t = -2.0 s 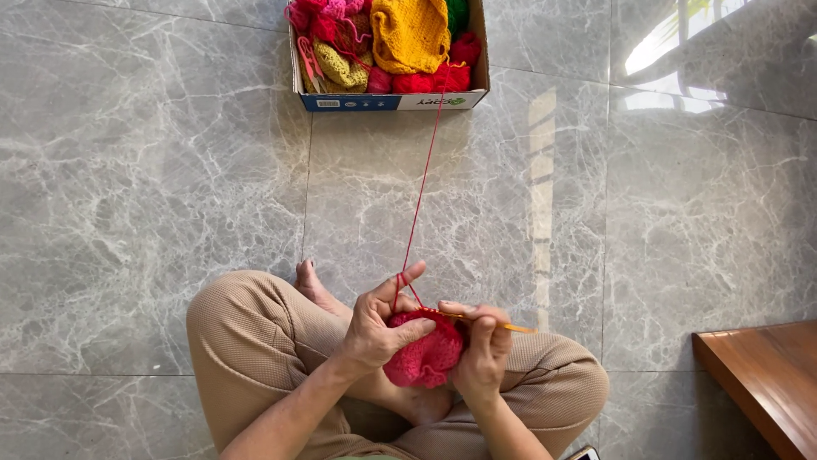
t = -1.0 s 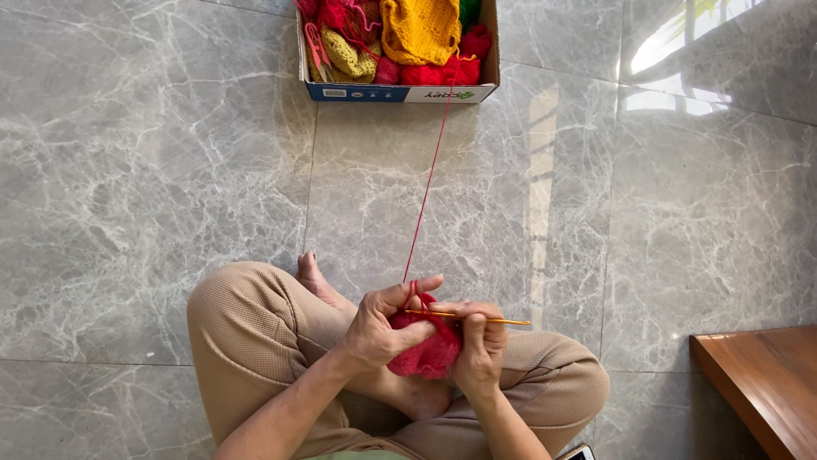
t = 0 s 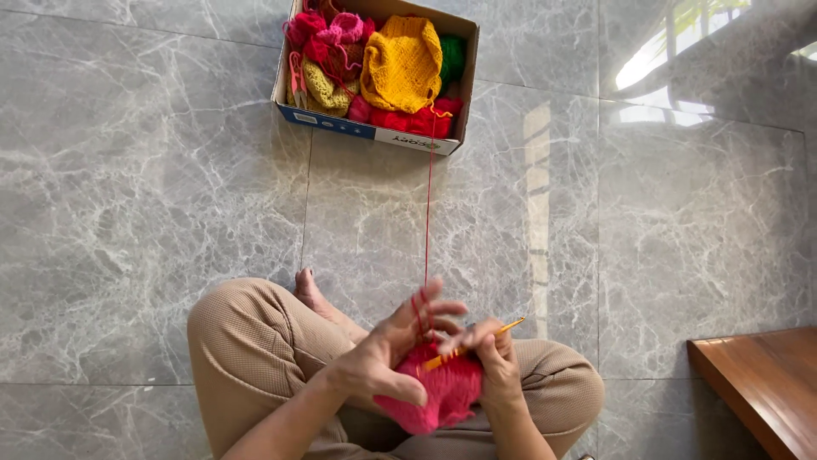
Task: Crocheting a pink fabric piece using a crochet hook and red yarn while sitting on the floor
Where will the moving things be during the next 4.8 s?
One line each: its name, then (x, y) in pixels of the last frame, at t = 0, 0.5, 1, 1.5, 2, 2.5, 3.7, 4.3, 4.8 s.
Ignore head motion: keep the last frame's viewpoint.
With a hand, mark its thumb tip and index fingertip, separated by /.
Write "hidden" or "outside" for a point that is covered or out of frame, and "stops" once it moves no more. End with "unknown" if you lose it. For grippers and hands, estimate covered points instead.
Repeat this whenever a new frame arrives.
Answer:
pink crocheted fabric piece: (434, 387) (413, 331) (407, 358) (419, 340) (412, 364) (417, 354) (485, 373) stops
orange crochet hook: (474, 344) (448, 330) (483, 347) (473, 326) (472, 346) (467, 323) (539, 353) (537, 352) (510, 339)
left hand: (424, 406)/(436, 284) (434, 330)/(405, 269) (413, 334)/(419, 255) (424, 340)/(421, 262) (402, 332)/(425, 268) (419, 344)/(437, 284) unknown
right hand: (493, 341)/(475, 345) (440, 327)/(437, 321) (480, 351)/(471, 338) (486, 331)/(469, 324) (466, 349)/(460, 337) (481, 325)/(463, 324) (555, 344)/(541, 349) (553, 343)/(540, 348) (512, 334)/(503, 341)

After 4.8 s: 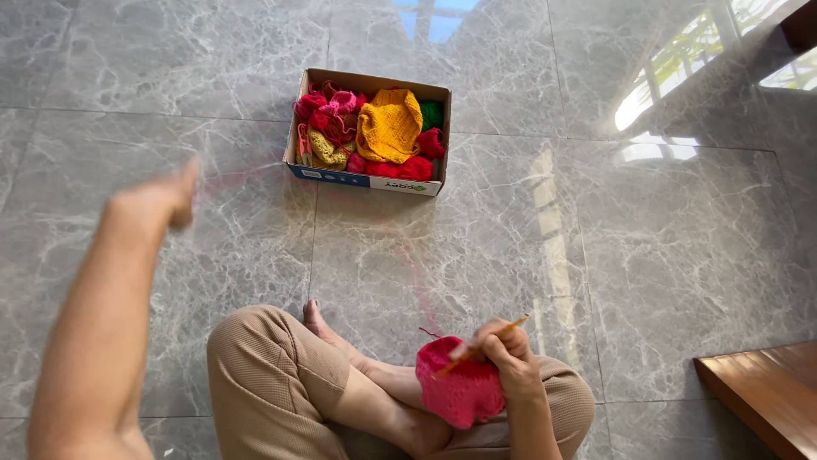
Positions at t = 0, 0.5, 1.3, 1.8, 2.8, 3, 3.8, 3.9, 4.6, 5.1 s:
pink crocheted fabric piece: (458, 382) (437, 384) (436, 363) (401, 352) (395, 340) (388, 335) (383, 355) (395, 361) (404, 355) (391, 344)
orange crochet hook: (483, 345) (444, 341) (453, 319) (441, 303) (442, 322) (407, 336) (425, 323) (441, 320) (446, 322) (428, 338)
red yarn strand: (406, 249) (254, 267) (313, 247) (309, 245) (311, 243) (311, 242) (305, 239) (310, 240) (313, 233) (314, 234)
left hand: (197, 161)/(189, 168) (393, 380)/(430, 345) (358, 305)/(359, 288) (402, 341)/(377, 260) (384, 334)/(391, 292) (393, 326)/(385, 273) (389, 341)/(381, 314) (384, 332)/(376, 321) (387, 327)/(363, 252) (403, 325)/(345, 255)
right hand: (484, 340)/(477, 347) (444, 334)/(434, 339) (461, 302)/(451, 315) (440, 304)/(431, 306) (436, 321)/(430, 321) (399, 334)/(398, 326) (428, 327)/(420, 322) (447, 319)/(436, 320) (458, 319)/(446, 319) (421, 334)/(416, 327)

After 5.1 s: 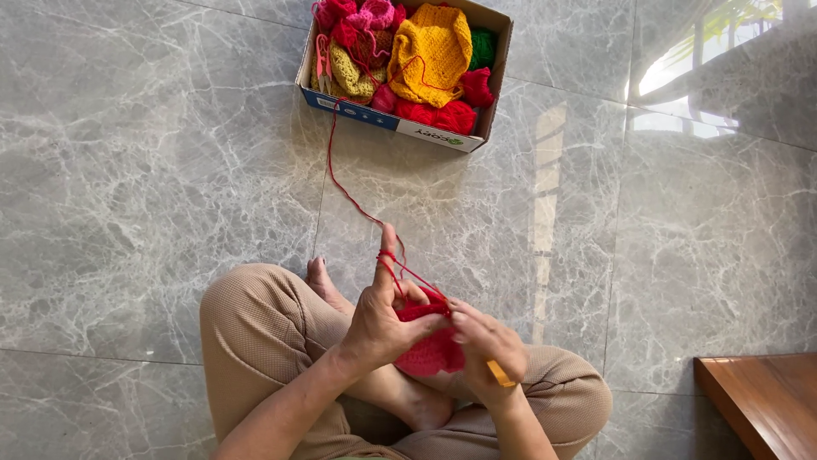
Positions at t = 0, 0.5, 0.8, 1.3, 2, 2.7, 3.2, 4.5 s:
pink crocheted fabric piece: (429, 339) (422, 359) (417, 365) (413, 363) (419, 361) (406, 360) (411, 368) (428, 349)
orange crochet hook: (470, 336) (479, 323) (496, 322) (510, 325) (479, 330) (488, 353) (503, 349) (478, 317)
left hand: (444, 318)/(385, 229) (439, 339)/(413, 231) (433, 342)/(423, 236) (425, 337)/(427, 233) (441, 320)/(412, 235) (421, 328)/(429, 235) (429, 341)/(437, 246) (437, 327)/(439, 258)
right hand: (460, 328)/(459, 322) (485, 330)/(477, 321) (502, 327)/(492, 318) (513, 330)/(502, 323) (473, 330)/(466, 319) (478, 352)/(471, 339) (497, 355)/(490, 339) (481, 323)/(473, 316)

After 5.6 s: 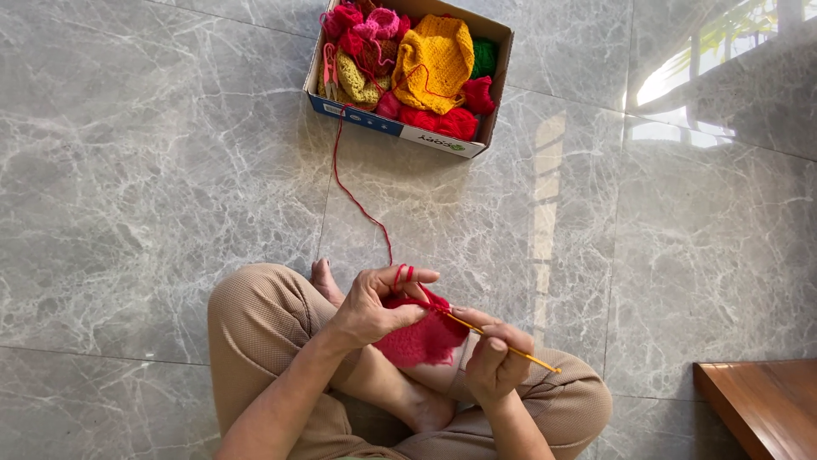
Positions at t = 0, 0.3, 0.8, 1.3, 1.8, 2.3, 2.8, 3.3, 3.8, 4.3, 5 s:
pink crocheted fabric piece: (420, 332) (428, 335) (423, 321) (417, 337) (420, 343) (410, 340) (409, 358) (406, 365) (415, 326) (390, 302) (414, 334)
orange crochet hook: (499, 341) (476, 318) (447, 316) (502, 320) (464, 323) (491, 335) (489, 317) (486, 332) (497, 310) (457, 295) (504, 317)
red yarn strand: (351, 198) (355, 199) (357, 200) (356, 200) (351, 199) (353, 199) (368, 201) (365, 198) stops
left hand: (422, 315)/(430, 286) (432, 321)/(436, 262) (428, 317)/(425, 252) (412, 317)/(424, 299) (423, 318)/(421, 251) (414, 322)/(431, 268) (405, 332)/(432, 300) (410, 333)/(437, 277) (418, 324)/(437, 272) (425, 306)/(430, 265) (429, 318)/(430, 299)
right hand: (494, 341)/(491, 331) (477, 317)/(469, 313) (437, 311)/(436, 302) (509, 323)/(497, 316) (454, 321)/(451, 309) (485, 337)/(478, 325) (507, 316)/(491, 315) (488, 338)/(478, 329) (517, 316)/(498, 309) (453, 302)/(444, 291) (512, 317)/(494, 312)

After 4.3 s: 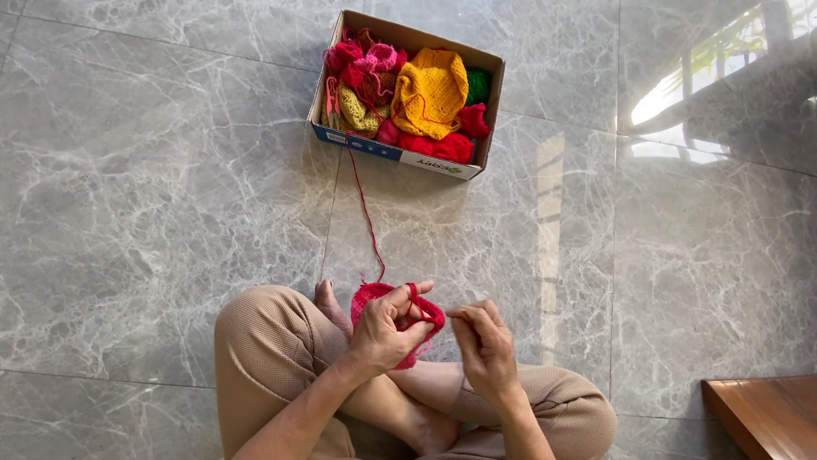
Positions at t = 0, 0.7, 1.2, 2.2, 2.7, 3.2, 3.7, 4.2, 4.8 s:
pink crocheted fabric piece: (394, 323) (419, 355) (423, 356) (423, 359) (434, 354) (437, 371) (430, 367) (427, 366) (420, 364)
orange crochet hook: (460, 316) (506, 335) (503, 334) (475, 334) (479, 333) (488, 328) (474, 337) (492, 324) (497, 353)
red yarn strand: (366, 215) (368, 220) (369, 221) (370, 223) (370, 224) (374, 240) (375, 227) stops
left hand: (429, 327)/(433, 286) (433, 339)/(434, 319) (434, 341)/(429, 331) (434, 345)/(438, 302) (428, 334)/(388, 244) (406, 335)/(423, 272) (436, 344)/(431, 265) (424, 341)/(430, 274) (420, 337)/(430, 287)
right hand: (456, 322)/(447, 311) (514, 335)/(496, 331) (512, 335)/(490, 330) (476, 335)/(467, 332) (477, 335)/(471, 326) (500, 325)/(489, 325) (468, 337)/(462, 333) (506, 322)/(494, 323) (486, 350)/(483, 344)

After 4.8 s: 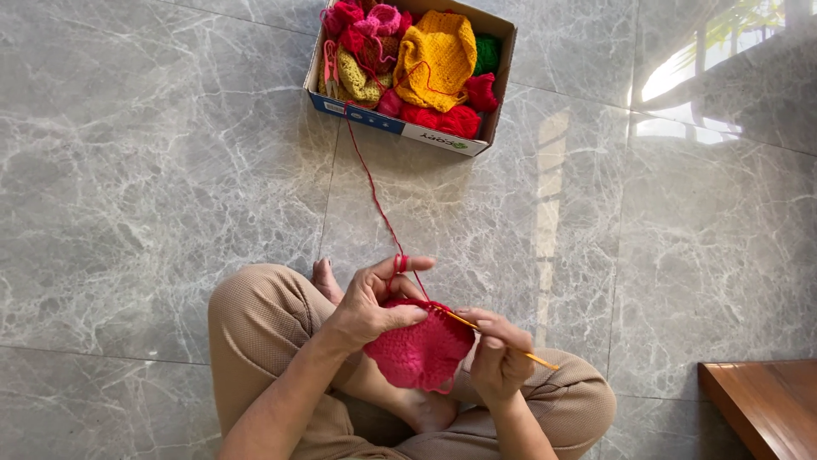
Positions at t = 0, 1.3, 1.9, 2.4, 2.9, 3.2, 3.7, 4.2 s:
pink crocheted fabric piece: (419, 346) (415, 352) (417, 343) (396, 352) (423, 326) (426, 323) (426, 355) (414, 340)
orange crochet hook: (498, 337) (499, 317) (458, 319) (489, 344) (470, 312) (467, 324) (491, 309) (447, 329)
left hand: (418, 319)/(430, 268) (420, 323)/(418, 293) (434, 312)/(387, 240) (415, 325)/(425, 242) (434, 325)/(430, 244) (425, 321)/(419, 244) (425, 330)/(438, 271) (426, 313)/(421, 252)
right hand: (486, 333)/(483, 328) (507, 318)/(497, 315) (439, 313)/(436, 299) (484, 348)/(475, 333) (486, 316)/(468, 310) (461, 317)/(457, 307) (509, 305)/(494, 309) (434, 326)/(435, 321)

